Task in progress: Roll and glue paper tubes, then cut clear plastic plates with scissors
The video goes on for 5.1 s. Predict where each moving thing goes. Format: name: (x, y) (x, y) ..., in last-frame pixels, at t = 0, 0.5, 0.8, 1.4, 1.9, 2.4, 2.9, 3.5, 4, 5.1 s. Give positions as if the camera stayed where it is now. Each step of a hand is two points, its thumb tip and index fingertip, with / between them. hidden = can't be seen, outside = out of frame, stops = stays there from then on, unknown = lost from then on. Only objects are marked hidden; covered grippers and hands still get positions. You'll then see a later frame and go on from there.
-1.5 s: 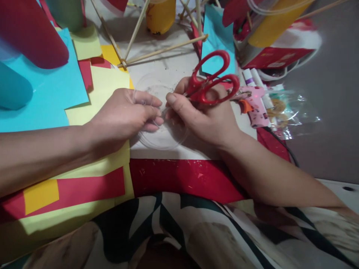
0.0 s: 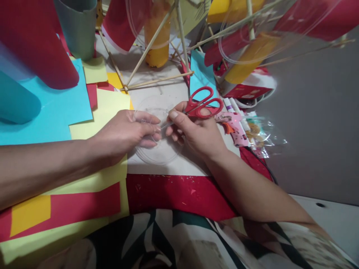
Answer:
small red-handled scissors: (194, 111) (195, 116) (191, 121) (197, 110) (193, 109) (179, 121) (173, 110) (198, 98) (198, 100) (238, 90)
clear round plastic plate: (159, 134) (158, 134) (158, 135) (162, 131) (163, 129) (164, 129) (163, 124) (163, 124) (168, 134) (175, 113)
left hand: (162, 129)/(161, 125) (158, 129)/(161, 126) (160, 132)/(162, 130) (160, 126)/(159, 115) (164, 148)/(170, 137) (161, 141)/(159, 143) (154, 118)/(156, 121) (158, 111)/(159, 100) (156, 113)/(165, 101) (172, 60)/(168, 44)
right hand: (167, 110)/(173, 121) (159, 120)/(174, 130) (157, 125)/(172, 130) (165, 114)/(177, 125) (167, 113)/(177, 124) (164, 122)/(167, 127) (163, 118)/(165, 125) (174, 99)/(182, 110) (175, 98)/(177, 109) (211, 75)/(203, 84)

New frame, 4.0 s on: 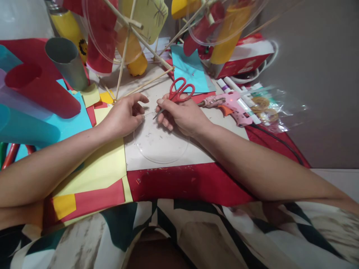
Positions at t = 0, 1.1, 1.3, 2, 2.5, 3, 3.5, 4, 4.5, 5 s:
small red-handled scissors: (174, 98) (197, 83) (209, 80) (233, 76) (191, 107) (191, 104) (185, 106) (181, 107) (173, 110) (171, 105)
clear round plastic plate: (161, 132) (156, 114) (156, 106) (143, 98) (147, 106) (147, 103) (148, 103) (151, 103) (152, 116) (151, 121)
left hand: (144, 118)/(149, 105) (135, 78)/(131, 67) (144, 94)/(146, 87) (141, 97)/(144, 86) (144, 103)/(147, 93) (146, 101)/(149, 93) (148, 102)/(152, 95) (149, 106)/(152, 98) (149, 113)/(151, 108) (150, 115)/(152, 114)
right hand: (155, 101)/(158, 111) (165, 81)/(172, 85) (179, 66)/(184, 73) (227, 42)/(201, 56) (164, 98)/(165, 103) (162, 100)/(165, 98) (156, 104)/(162, 106) (156, 107)/(160, 106) (152, 113)/(155, 111) (149, 112)/(156, 112)

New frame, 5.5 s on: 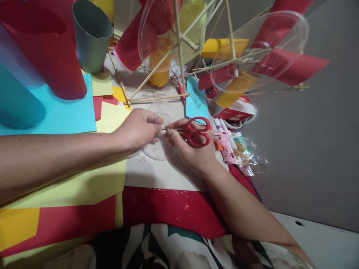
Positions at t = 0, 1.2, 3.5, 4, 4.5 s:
clear round plastic plate: (160, 136) (159, 136) (167, 140) stops
left hand: (163, 130)/(168, 129) (161, 131)/(168, 133) (204, 127)/(198, 130) (205, 128)/(197, 131) (209, 125)/(214, 120)

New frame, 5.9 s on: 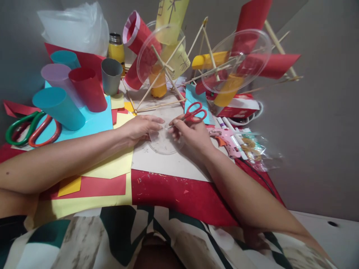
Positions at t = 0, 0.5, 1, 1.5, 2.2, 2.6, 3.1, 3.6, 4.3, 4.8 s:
small red-handled scissors: (187, 118) (184, 122) (185, 125) (179, 130) (181, 125) (183, 127) (186, 128) (187, 131) (186, 127) (184, 127)
clear round plastic plate: (165, 136) (158, 134) (158, 134) (156, 136) (157, 136) stops
left hand: (163, 129)/(165, 123) (163, 133)/(161, 125) (161, 131)/(159, 127) (157, 134)/(157, 129) (158, 133)/(157, 129) (158, 132)/(158, 123) stops
right hand: (170, 121)/(171, 125) (169, 123)/(169, 125) (168, 124)/(169, 128) (164, 127)/(168, 139) (165, 124)/(169, 140) (166, 124)/(165, 135) (167, 123)/(166, 132) (169, 124)/(169, 122) (170, 124)/(166, 126) (166, 125)/(172, 128)

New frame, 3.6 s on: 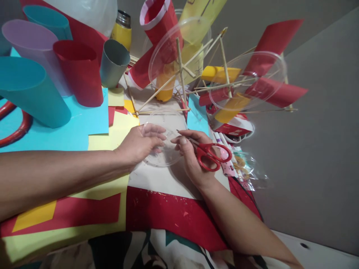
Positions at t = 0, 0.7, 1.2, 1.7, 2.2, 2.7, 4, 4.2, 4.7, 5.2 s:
small red-handled scissors: (202, 149) (203, 146) (198, 144) (195, 146) (192, 144) (188, 144) (186, 141) (186, 141) (186, 141) (187, 138)
left hand: (163, 142)/(166, 133) (164, 143)/(166, 133) (163, 143)/(166, 134) (163, 144)/(166, 135) (162, 144)/(165, 136) (159, 140)/(161, 138) (161, 143)/(162, 142) stops
right hand: (180, 137)/(179, 134) (184, 138)/(175, 138) (177, 138)/(181, 141) (175, 141)/(177, 140) (174, 141)/(173, 144) (171, 140)/(172, 150) (170, 139)/(170, 151) (169, 140)/(170, 151) (168, 141)/(169, 149) (166, 142)/(169, 149)

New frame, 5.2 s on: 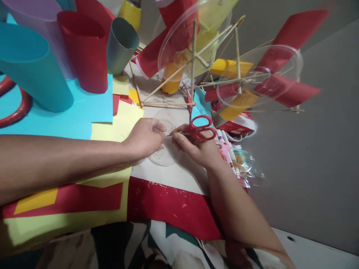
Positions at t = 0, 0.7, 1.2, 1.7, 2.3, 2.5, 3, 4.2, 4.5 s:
small red-handled scissors: (193, 131) (193, 130) (196, 130) (199, 132) (197, 146) (162, 154) (198, 144) (187, 150) (187, 150)
clear round plastic plate: (163, 142) (162, 142) (165, 139) (166, 138) (165, 137) (167, 134) (178, 117) (183, 112) (184, 115)
left hand: (164, 136)/(166, 134) (164, 136)/(167, 134) (166, 132)/(168, 130) (171, 131)/(170, 127) (176, 130)/(173, 124) (181, 130)/(180, 123) (182, 122)/(176, 115) (185, 121)/(178, 115) (184, 124)/(179, 117)
right hand: (171, 134)/(173, 141) (170, 133)/(174, 141) (175, 131)/(173, 133) (179, 131)/(180, 127) (177, 140)/(174, 136) (177, 142)/(172, 138) (204, 130)/(213, 121) (181, 132)/(177, 138) (180, 132)/(178, 140)

